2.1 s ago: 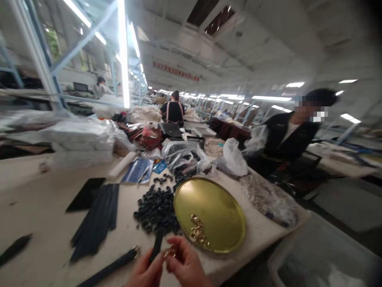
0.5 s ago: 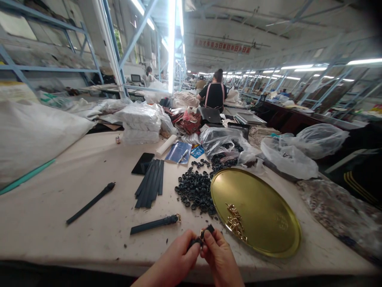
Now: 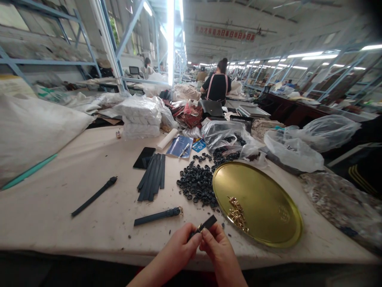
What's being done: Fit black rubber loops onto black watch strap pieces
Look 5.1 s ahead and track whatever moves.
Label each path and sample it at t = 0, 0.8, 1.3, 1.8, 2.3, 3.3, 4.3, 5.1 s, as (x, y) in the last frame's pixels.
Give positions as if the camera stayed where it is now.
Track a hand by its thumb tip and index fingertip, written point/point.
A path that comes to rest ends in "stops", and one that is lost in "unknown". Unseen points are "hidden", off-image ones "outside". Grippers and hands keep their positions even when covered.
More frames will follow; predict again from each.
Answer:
black watch strap piece: (199, 230) (193, 241) (185, 229) (179, 217) (192, 241) (193, 238) (196, 244) (192, 250)
gold buckle: (199, 230) (195, 237) hidden hidden hidden (198, 235) hidden hidden
black rubber loop: hidden hidden hidden (193, 208) (199, 236) hidden (201, 240) (195, 249)
left hand: (201, 234)/(199, 242) (197, 242)/(193, 250) (188, 231)/(189, 230) (185, 216)/(183, 224) (196, 239)/(193, 251) (195, 240)/(192, 230) (200, 254)/(201, 230) (191, 257)/(192, 264)
right hand: (202, 230)/(203, 229) (200, 241)/(202, 247) (196, 211)/(194, 220) (195, 206)/(196, 213) (200, 233)/(201, 234) (202, 237)/(200, 235) (203, 234)/(203, 236) (201, 250)/(199, 254)

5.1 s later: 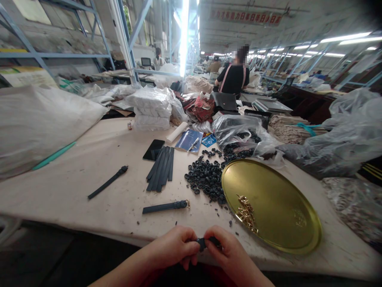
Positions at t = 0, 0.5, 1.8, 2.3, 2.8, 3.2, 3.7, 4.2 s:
black watch strap piece: (199, 243) (199, 244) (125, 184) hidden hidden hidden hidden hidden
black strap with gold buckle: (166, 207) (166, 207) (124, 188) hidden hidden hidden hidden hidden
black watch strap piece: hidden hidden hidden hidden (155, 172) (162, 191) (186, 217) (186, 208)
left hand: (198, 250)/(198, 257) (201, 250)/(196, 265) (124, 187)/(133, 176) (149, 169)/(152, 169) (163, 163)/(159, 164) (171, 172)/(168, 175) (192, 208)/(187, 207) (192, 205)/(187, 207)

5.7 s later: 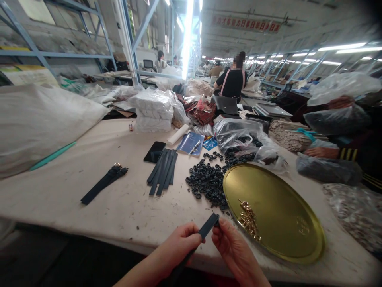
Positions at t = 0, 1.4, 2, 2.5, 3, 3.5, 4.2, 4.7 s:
black watch strap piece: (191, 247) (196, 223) (204, 176) (196, 179) (201, 221) (197, 225) (199, 237) (204, 233)
gold buckle: hidden (245, 204) (241, 200) (242, 199) (226, 210) (217, 216) (211, 230) (218, 221)
left hand: (202, 238)/(203, 241) (205, 218)/(206, 220) (227, 169)/(224, 168) (220, 175)/(217, 173) (220, 203)/(217, 206) (216, 217)/(210, 222) (205, 238)/(202, 246) (206, 238)/(205, 245)
right hand: (220, 221)/(219, 219) (246, 207)/(245, 210) (248, 203)/(243, 202) (252, 205)/(243, 203) (230, 207)/(227, 211) (216, 220)/(216, 216) (215, 230)/(213, 227) (223, 225)/(218, 221)

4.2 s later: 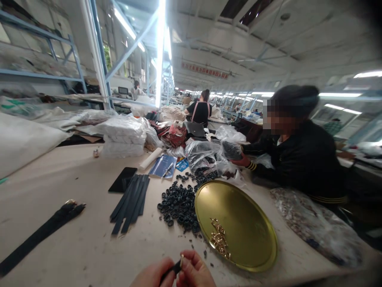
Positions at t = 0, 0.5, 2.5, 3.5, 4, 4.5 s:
black watch strap piece: (169, 273) (174, 267) (172, 268) (167, 261) (172, 265) hidden
gold buckle: (181, 261) (187, 248) hidden hidden hidden hidden
black rubber loop: hidden hidden hidden (183, 247) (187, 254) hidden
left hand: (176, 272)/(174, 284) (177, 272)/(176, 282) (174, 271)/(174, 275) (171, 258)/(170, 266) (174, 265)/(174, 275) unknown
right hand: (184, 258)/(184, 256) (190, 251)/(189, 248) (193, 246)/(190, 254) (181, 252)/(183, 249) (189, 249)/(188, 258) unknown

